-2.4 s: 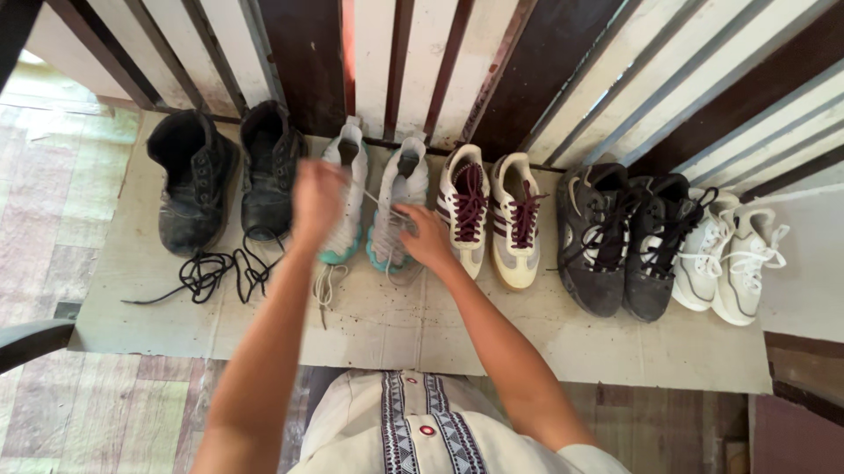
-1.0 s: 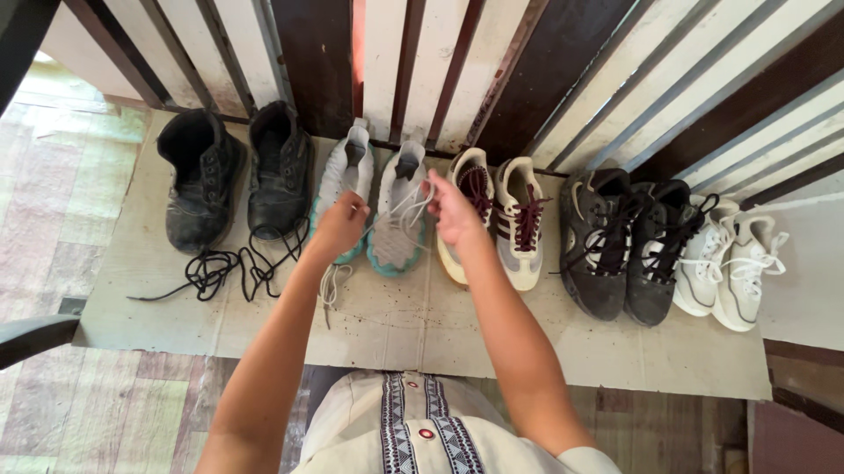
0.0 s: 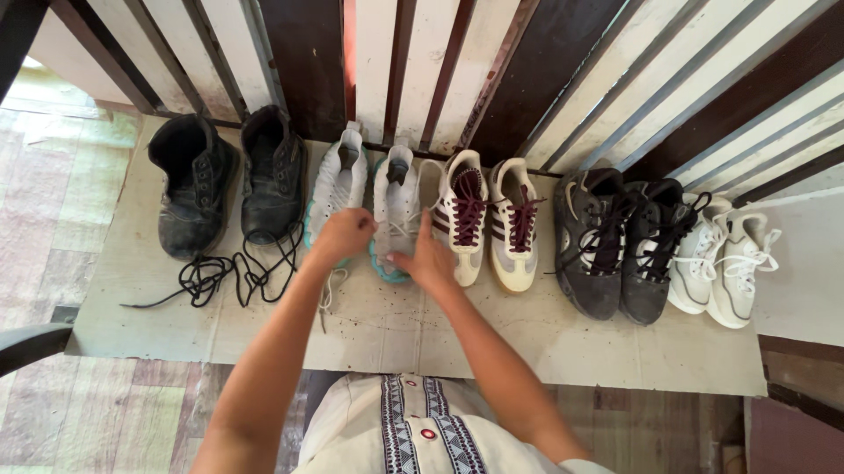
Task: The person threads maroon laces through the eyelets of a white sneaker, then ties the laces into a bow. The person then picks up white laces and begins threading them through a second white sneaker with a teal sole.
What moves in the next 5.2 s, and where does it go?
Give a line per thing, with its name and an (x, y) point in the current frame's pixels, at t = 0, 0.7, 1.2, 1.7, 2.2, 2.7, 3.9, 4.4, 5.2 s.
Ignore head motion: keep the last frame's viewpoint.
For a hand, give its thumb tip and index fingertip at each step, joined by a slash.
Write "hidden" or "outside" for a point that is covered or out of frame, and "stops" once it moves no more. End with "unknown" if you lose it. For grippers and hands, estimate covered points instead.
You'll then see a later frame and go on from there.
white shoelace: (400, 224) (401, 218) (362, 230) (361, 237) stops
left hand: (370, 222)/(371, 219) (387, 217)/(390, 202) (401, 224)/(405, 220) (409, 226)/(405, 222) (404, 235)/(406, 232) (405, 233)/(406, 232) (406, 234)/(408, 219) (403, 238)/(405, 230) (407, 233)/(405, 229)
right hand: (391, 258)/(432, 205) (404, 207)/(411, 190) (415, 217)/(424, 206) (415, 212)/(426, 213) (419, 219)/(430, 227) (427, 228)/(428, 232) (416, 219)/(423, 228) stops

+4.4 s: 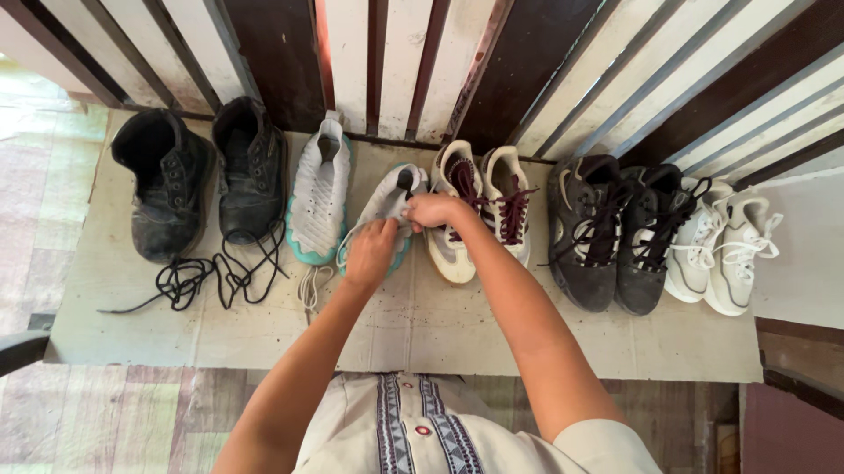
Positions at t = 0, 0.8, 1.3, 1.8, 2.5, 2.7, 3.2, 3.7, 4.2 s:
white shoelace: (347, 241) (345, 241) (346, 244) (345, 246) (344, 245) (345, 244) (345, 242) (345, 233) (407, 218)
left hand: (390, 236)/(391, 227) (393, 230)/(391, 227) (396, 233)/(394, 231) (396, 232)/(393, 227) (390, 235)/(397, 215) (392, 230)/(396, 215) (392, 233)/(394, 214) (401, 229)/(402, 211) (399, 229)/(406, 212)

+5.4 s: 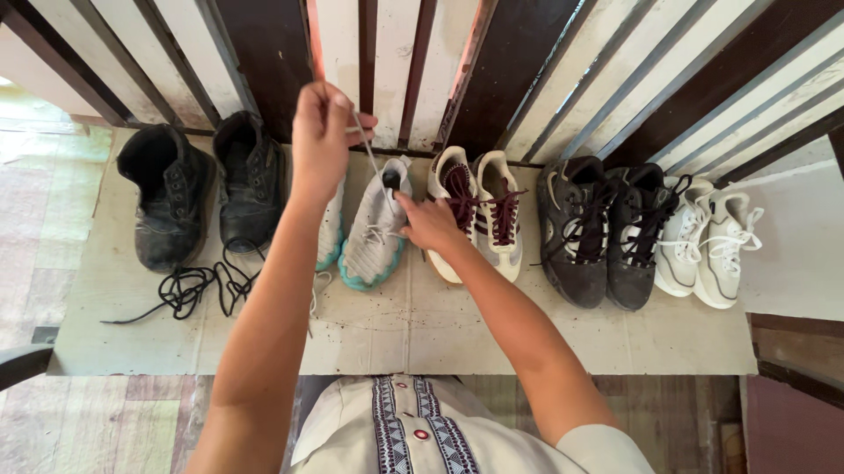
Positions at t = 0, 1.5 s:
white shoelace: (373, 165) (359, 228)
left hand: (341, 101)/(344, 107) (317, 187)/(325, 183)
right hand: (405, 232)/(400, 196) (382, 211)/(391, 182)

